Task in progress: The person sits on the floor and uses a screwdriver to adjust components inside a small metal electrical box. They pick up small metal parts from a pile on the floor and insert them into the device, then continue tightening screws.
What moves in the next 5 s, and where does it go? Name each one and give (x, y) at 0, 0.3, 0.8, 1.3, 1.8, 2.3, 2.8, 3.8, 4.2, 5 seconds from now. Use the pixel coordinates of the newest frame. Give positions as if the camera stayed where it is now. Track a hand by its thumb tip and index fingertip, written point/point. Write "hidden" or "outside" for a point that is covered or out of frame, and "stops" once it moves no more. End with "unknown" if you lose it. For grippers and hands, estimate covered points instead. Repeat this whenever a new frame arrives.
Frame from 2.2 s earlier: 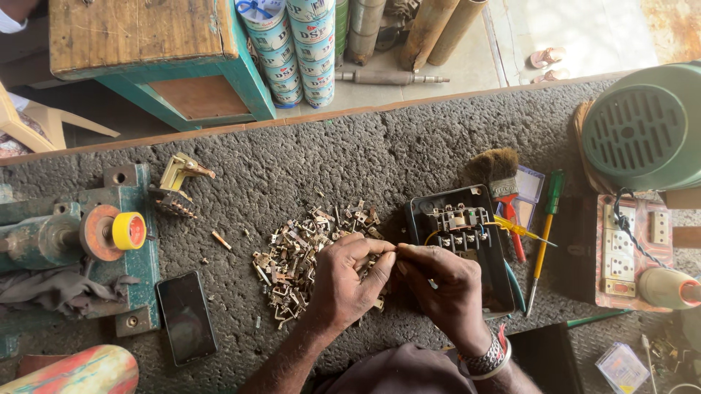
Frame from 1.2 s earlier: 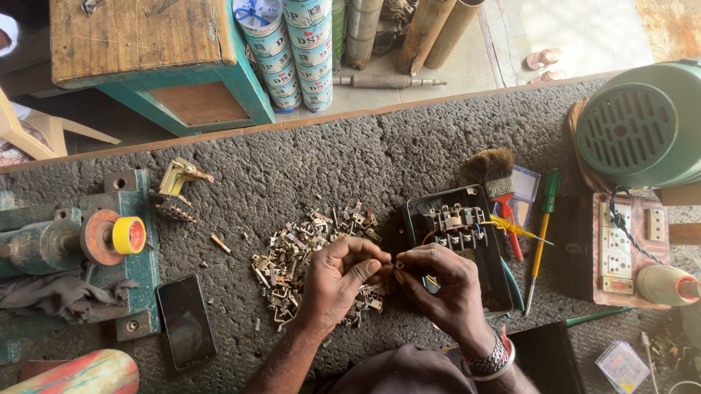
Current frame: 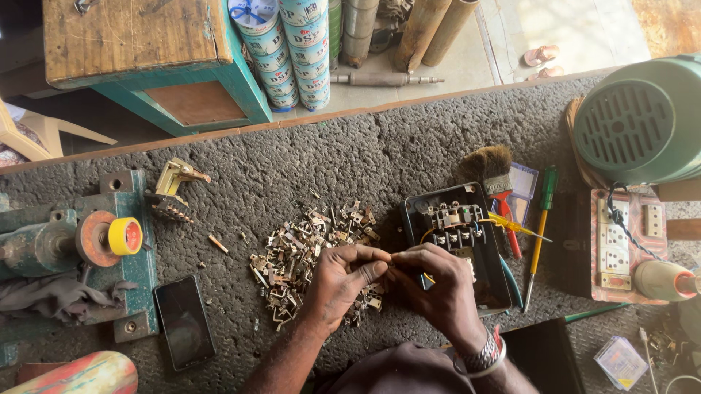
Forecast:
small yellow screwdriver: (514, 227) (514, 227) (514, 227) (514, 227) (514, 227) (514, 227) (514, 227) (514, 227) (493, 220) (492, 219)
small metal terminal screw: (390, 260) (383, 262) (341, 264) (379, 251) hidden hidden hidden hidden hidden hidden
left hand: (383, 266)/(386, 262) (376, 266)/(377, 259) (332, 266)/(336, 258) (374, 252)/(378, 241) (427, 195)/(433, 202) (424, 208)/(431, 208) (421, 199)/(428, 207) (425, 217)/(440, 216) (432, 207)/(432, 201) (428, 214)/(434, 208)
right hand: (391, 273)/(394, 256) (392, 283)/(390, 266) (363, 351)/(352, 342) (399, 364)/(388, 354) (435, 310)/(432, 294) (442, 280)/(443, 267) (445, 281)/(449, 267) (487, 218)/(479, 215) (493, 216)/(492, 203) (495, 221)/(494, 200)

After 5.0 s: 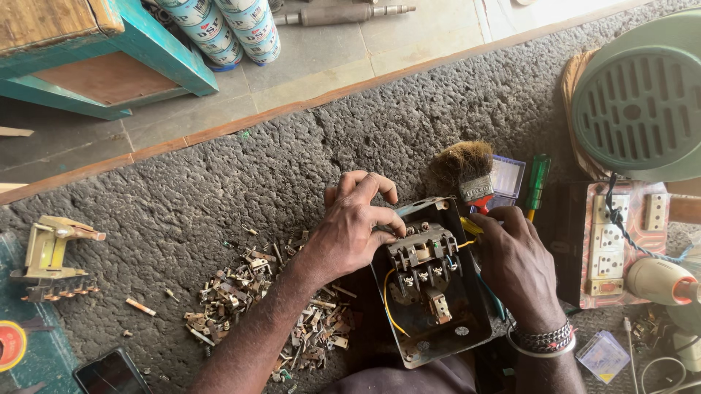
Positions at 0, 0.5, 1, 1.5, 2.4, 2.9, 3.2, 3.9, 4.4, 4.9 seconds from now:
metal electrical starter box: (433, 282) (430, 284) (426, 286) (412, 287) stops
small yellow screwdriver: (472, 227) (475, 232) (526, 260) (431, 254) (427, 256) (427, 253) (423, 252) (422, 264) (422, 258) (414, 262)
left hand: (394, 245)/(399, 241) (390, 236)/(394, 240) (382, 224)/(391, 236) (381, 226)/(388, 239) (384, 226)/(387, 241) (385, 226)/(389, 243) (381, 227)/(392, 242) (380, 226)/(385, 248) stops
right hand: (475, 243)/(474, 217) (476, 242)/(475, 221) (509, 264)/(550, 235) (421, 259)/(440, 244) (412, 263)/(437, 255) (411, 262)/(437, 249) (404, 260)/(426, 255) (397, 272)/(412, 276) (411, 274)/(424, 279) (388, 264)/(399, 272)

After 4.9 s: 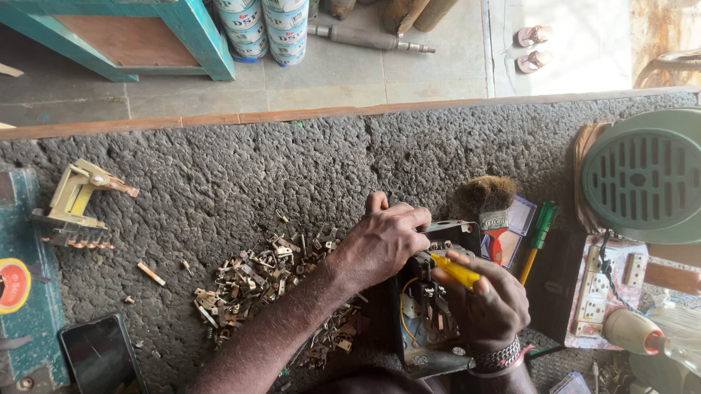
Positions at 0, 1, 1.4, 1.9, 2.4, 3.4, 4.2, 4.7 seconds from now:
small yellow screwdriver: (456, 270) (453, 264) (458, 265) (460, 268) (461, 265) (458, 266) (456, 259) (470, 253)
left hand: (421, 234)/(417, 252) (420, 230)/(413, 251) (419, 232)/(420, 245) (416, 228)/(423, 246) (416, 230)/(418, 244) (411, 232)/(415, 241) (412, 232)/(411, 240) (415, 227)/(416, 236)
right hand: (437, 268)/(480, 272) (442, 265)/(478, 262) (444, 257)/(477, 255) (445, 257)/(488, 259) (445, 256)/(464, 262) (443, 254)/(470, 263) (447, 259)/(485, 259) (451, 252)/(500, 243)

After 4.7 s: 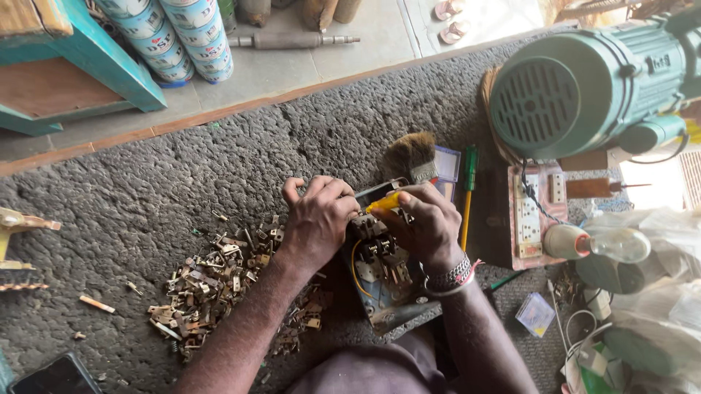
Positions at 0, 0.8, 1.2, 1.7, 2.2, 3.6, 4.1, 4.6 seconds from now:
metal electrical starter box: (389, 258) (404, 265) (407, 266) (410, 269) (412, 271) (410, 255) (410, 248) (406, 255)
small yellow screwdriver: (384, 204) (521, 226) (488, 245) (491, 255) (499, 264) (463, 172) (436, 188) (430, 202)
yellow wire lead: hidden (430, 220) (430, 220) (430, 220) (430, 220) (430, 189) (399, 185) (398, 199)
left hand: (349, 199)/(353, 208) (382, 244)/(385, 230) (391, 250)/(382, 226) (404, 264)/(388, 222) (413, 270)/(396, 216) (397, 193)/(401, 178) (390, 196)/(389, 184) (392, 207)/(390, 195)
right hand: (373, 209)/(401, 186) (533, 223)/(566, 209) (496, 242)/(519, 222) (500, 253)/(523, 233) (505, 262)/(527, 244) (429, 171)/(436, 163) (409, 191)/(415, 177) (408, 200)/(413, 192)

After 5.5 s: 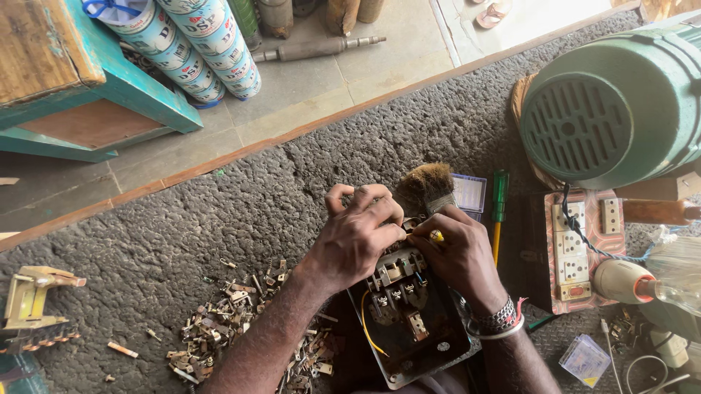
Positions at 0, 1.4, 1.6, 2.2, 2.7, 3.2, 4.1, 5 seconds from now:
small yellow screwdriver: (436, 236) (457, 268) (448, 270) (440, 281) (440, 279) (439, 276) (439, 274) (442, 268)
left hand: (406, 236)/(399, 238) (376, 263)/(378, 227) (380, 266)/(375, 223) (376, 282)/(376, 240) (373, 290)/(373, 253) (377, 290)/(373, 256) (368, 293)/(373, 257) (369, 287)/(371, 254)
right hand: (411, 240)/(419, 231) (443, 264)/(425, 227) (422, 268)/(416, 223) (419, 303)/(410, 229) (426, 311)/(404, 236) (428, 309)/(405, 239) (423, 298)/(419, 248) (419, 289)/(421, 246)

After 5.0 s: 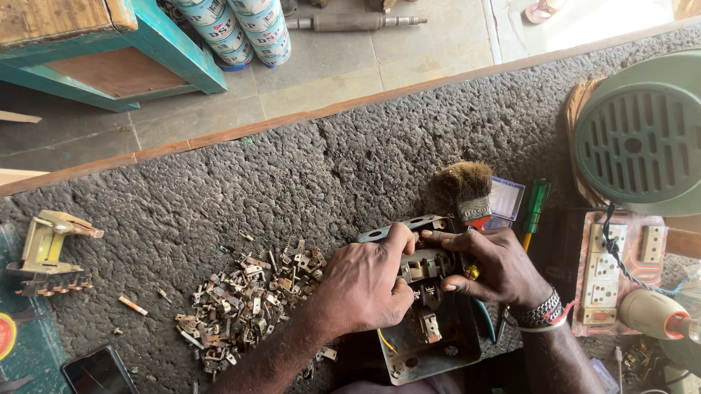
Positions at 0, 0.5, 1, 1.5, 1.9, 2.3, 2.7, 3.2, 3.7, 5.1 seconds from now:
metal electrical starter box: (423, 301) (423, 301) (421, 301) (421, 300) (422, 305) (422, 287) (411, 261) (412, 263) (416, 261) (412, 251)
small yellow screwdriver: (471, 271) (467, 270) (462, 273) (471, 269) (493, 273) (476, 272) (471, 290) hidden hidden hidden
yellow wire lead: hidden hidden hidden hidden (445, 254) (436, 237) (453, 263) hidden hidden hidden
left hand: (395, 280)/(402, 248) (394, 278)/(400, 245) (395, 280)/(400, 248) (399, 282)/(400, 247) (400, 280)/(402, 252) (397, 275)/(404, 247) (407, 269)/(396, 255) (423, 272)/(409, 264) (427, 269)/(411, 265) (413, 260)/(397, 269)
right hand: (444, 290)/(451, 245) (442, 286)/(448, 244) (438, 287)/(446, 245) (442, 287)/(455, 249) (461, 285)/(468, 242) (457, 269)/(456, 252) (441, 270)/(455, 246) (448, 273)/(451, 254) (452, 276)/(448, 254) (462, 272)/(441, 251)

